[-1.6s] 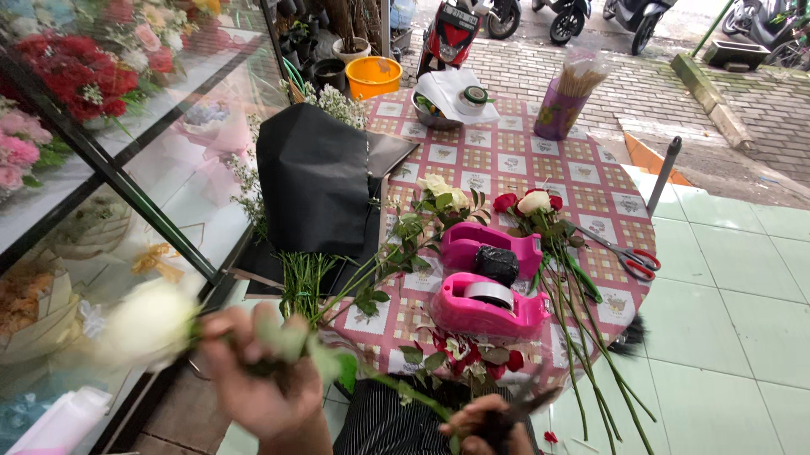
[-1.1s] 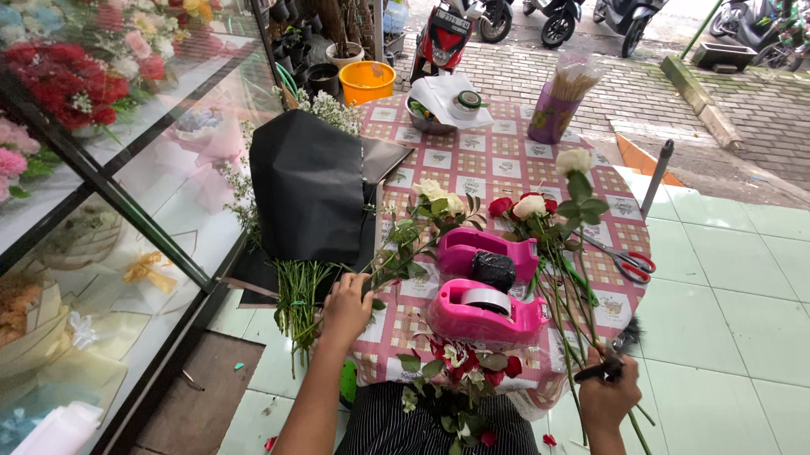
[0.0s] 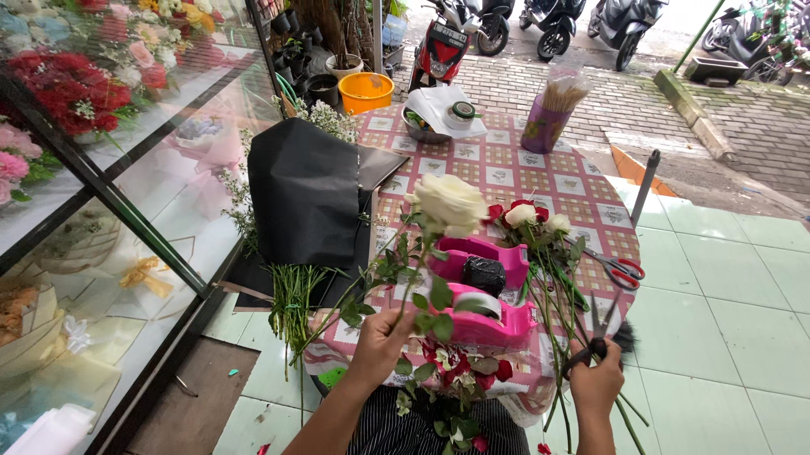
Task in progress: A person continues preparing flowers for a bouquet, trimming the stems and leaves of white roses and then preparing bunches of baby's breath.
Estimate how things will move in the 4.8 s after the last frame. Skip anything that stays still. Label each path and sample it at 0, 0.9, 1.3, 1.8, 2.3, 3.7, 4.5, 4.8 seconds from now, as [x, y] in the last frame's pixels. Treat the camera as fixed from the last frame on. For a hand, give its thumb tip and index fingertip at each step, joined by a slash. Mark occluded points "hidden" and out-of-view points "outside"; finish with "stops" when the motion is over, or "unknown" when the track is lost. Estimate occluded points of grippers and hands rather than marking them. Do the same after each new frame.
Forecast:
black-handled scissors: [596, 341] [551, 366] [538, 382] [522, 335] [512, 345] [518, 355] [556, 346] [505, 349]
long-stemmed white rose: [449, 205] [488, 351] [476, 330] [454, 310] [442, 322] [451, 327] [439, 328] [444, 325]
left hand: [415, 316]/[426, 332] [425, 369]/[427, 389] [440, 364]/[452, 364] [440, 344]/[440, 343] [440, 347]/[441, 330] [439, 346]/[438, 348] [426, 347]/[422, 352] [428, 344]/[421, 347]
right hand: [575, 344]/[599, 341] [500, 366]/[523, 346] [489, 375]/[505, 363] [465, 335]/[504, 310] [454, 345]/[483, 312] [461, 345]/[493, 328] [520, 332]/[540, 327] [455, 359]/[486, 313]

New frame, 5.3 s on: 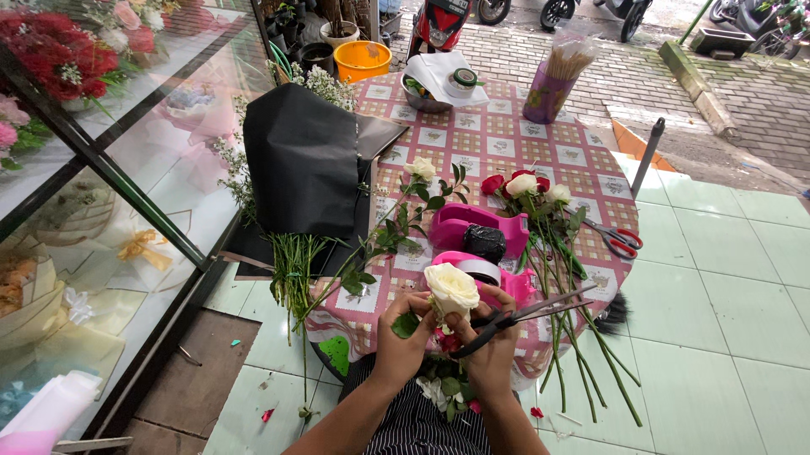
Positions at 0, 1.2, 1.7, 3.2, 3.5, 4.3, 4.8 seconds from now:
black-handled scissors: [509, 320] [463, 335] [464, 324] [463, 331] [469, 335] [468, 335] [489, 355]
long-stemmed white rose: [451, 289] [418, 273] [424, 280] [431, 275] [425, 275] [432, 288] [418, 295]
left hand: [438, 309]/[434, 312] [393, 294]/[391, 293] [399, 301]/[399, 297] [402, 294]/[404, 299] [397, 293]/[399, 300] [400, 302]/[403, 301] [392, 306]/[388, 295]
right hand: [450, 316]/[481, 289] [445, 344]/[468, 332] [451, 338]/[472, 338] [443, 344]/[468, 337] [450, 342]/[470, 347] [442, 350]/[463, 343] [452, 367]/[462, 341]

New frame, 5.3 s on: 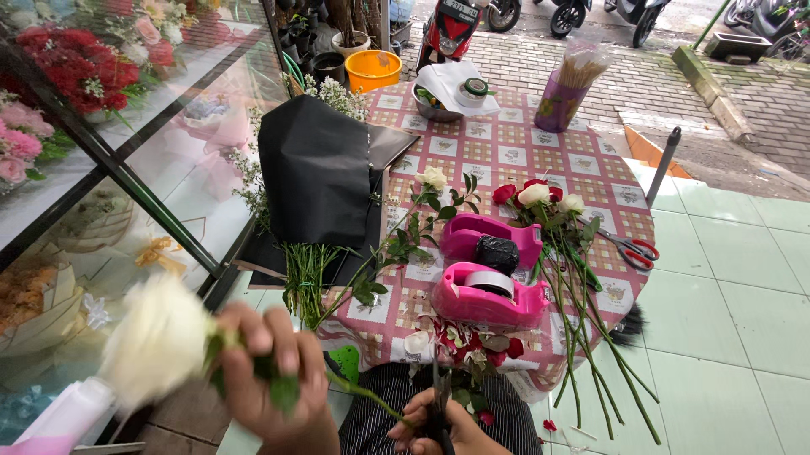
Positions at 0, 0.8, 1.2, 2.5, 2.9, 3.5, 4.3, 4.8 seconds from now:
black-handled scissors: [439, 404] [595, 328] [576, 329] [605, 350] [628, 361] [718, 406] [543, 330] [452, 365]
long-stemmed white rose: [158, 341] [563, 170] [564, 196] [574, 198] stops
long-stemmed white rose: [433, 179] [436, 181] [447, 175] [419, 80] [419, 134] [460, 118] [570, 254] [458, 182]
left hand: [229, 354]/[248, 353] [365, 280]/[364, 277] [369, 280]/[358, 282] [366, 254]/[373, 244] [376, 269]/[388, 280] [401, 301]/[412, 276] [430, 322]/[427, 352] [410, 309]/[412, 328]
right hand: [416, 442]/[409, 413] [579, 326]/[598, 321] [569, 335]/[579, 319] [548, 342]/[566, 325] unknown

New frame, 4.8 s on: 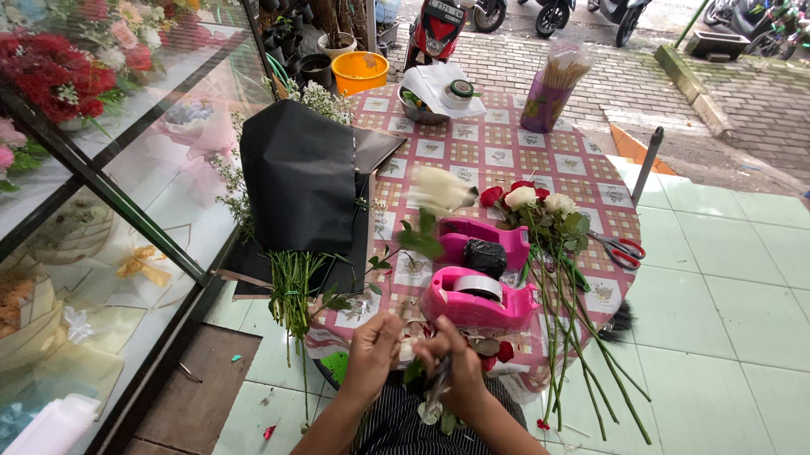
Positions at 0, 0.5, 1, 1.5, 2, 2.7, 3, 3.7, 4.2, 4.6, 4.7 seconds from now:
black-handled scissors: [440, 377] [509, 343] [443, 357] [513, 345] [503, 334] [499, 314] [495, 314] [521, 321] [491, 316] [607, 334] [620, 341]
long-stemmed white rose: [442, 191] [520, 259] [443, 274] [456, 297] [453, 295] [441, 296] [443, 301] [425, 283] [457, 296] [420, 275] [413, 271]
left hand: [396, 320]/[400, 339] [421, 345]/[415, 359] [430, 300]/[440, 300] [444, 323]/[452, 317] [445, 314]/[459, 306] [437, 314]/[440, 307] [437, 318]/[443, 312] [418, 302]/[414, 305] [450, 321]/[444, 320] [410, 295]/[416, 299] [403, 294]/[412, 295]
right hand: [420, 353]/[442, 320] [459, 326]/[487, 303] [412, 360]/[417, 332] [463, 323]/[507, 320] [469, 324]/[486, 315] [459, 319]/[483, 292] [449, 319]/[469, 299] [493, 309]/[506, 292] [455, 317]/[487, 289] [553, 296]/[583, 309] [573, 310]/[604, 314]

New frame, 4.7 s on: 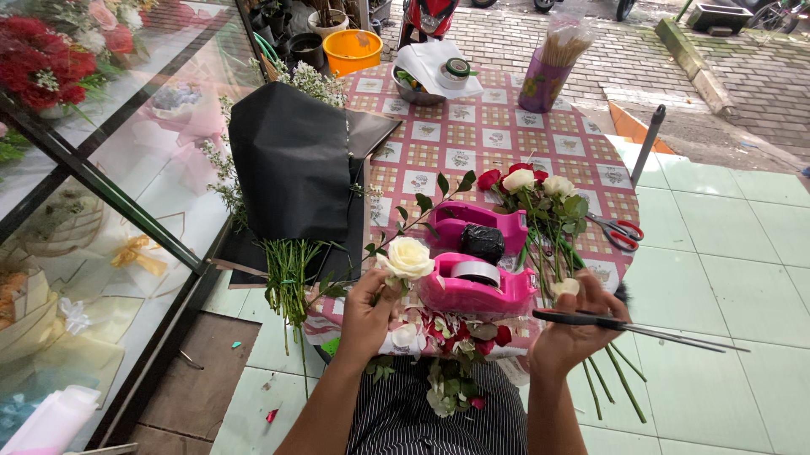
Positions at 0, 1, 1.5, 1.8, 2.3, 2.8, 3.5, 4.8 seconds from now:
black-handled scissors: [618, 325] [461, 311] [470, 321] [461, 314] [464, 327] [468, 316] [469, 319] [508, 329]
long-stemmed white rose: [408, 258] [427, 272] [424, 273] [427, 276] [424, 276] [424, 282] [426, 286] [424, 277]
left hand: [397, 282]/[407, 282] [409, 295]/[411, 286] [405, 293]/[407, 283] [407, 295]/[411, 289] [401, 294]/[404, 286] [399, 297]/[403, 289] [401, 298]/[405, 291] [405, 303]/[408, 291]
right hand: [570, 294]/[602, 298] [458, 337]/[471, 324] [452, 342]/[474, 332] [455, 334]/[474, 328] [455, 337]/[476, 328] [480, 331]/[480, 324] [468, 331]/[479, 329] [495, 344]/[527, 305]

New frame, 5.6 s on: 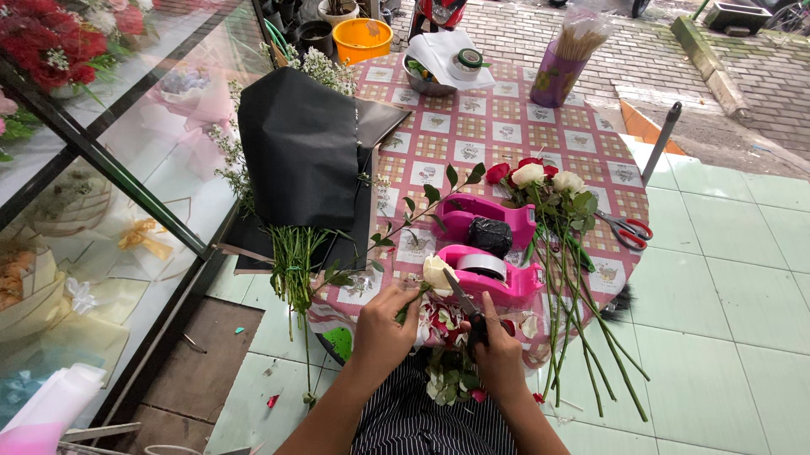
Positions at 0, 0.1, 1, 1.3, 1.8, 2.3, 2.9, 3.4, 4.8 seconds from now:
black-handled scissors: [471, 313] [476, 316] [474, 312] [478, 320] [478, 321] [478, 333] [469, 337] [539, 363] [602, 317]
long-stemmed white rose: [437, 274] [436, 273] [443, 284] [440, 281] [440, 281] [443, 292] [439, 307] [416, 275] [613, 109]
left hand: [417, 300]/[423, 289] [414, 299]/[417, 285] [414, 306]/[420, 295] [412, 304]/[416, 291] [415, 303]/[417, 298] [414, 304]/[419, 301] [409, 302]/[411, 304] [400, 307]/[400, 291] [332, 301]/[329, 274]
right hand: [471, 331]/[486, 295] [471, 329]/[483, 299] [468, 327]/[481, 300] [473, 329]/[481, 309] [470, 334]/[479, 315] [468, 337]/[475, 320] [451, 353]/[459, 337] [496, 361]/[509, 339] [592, 313]/[602, 312]

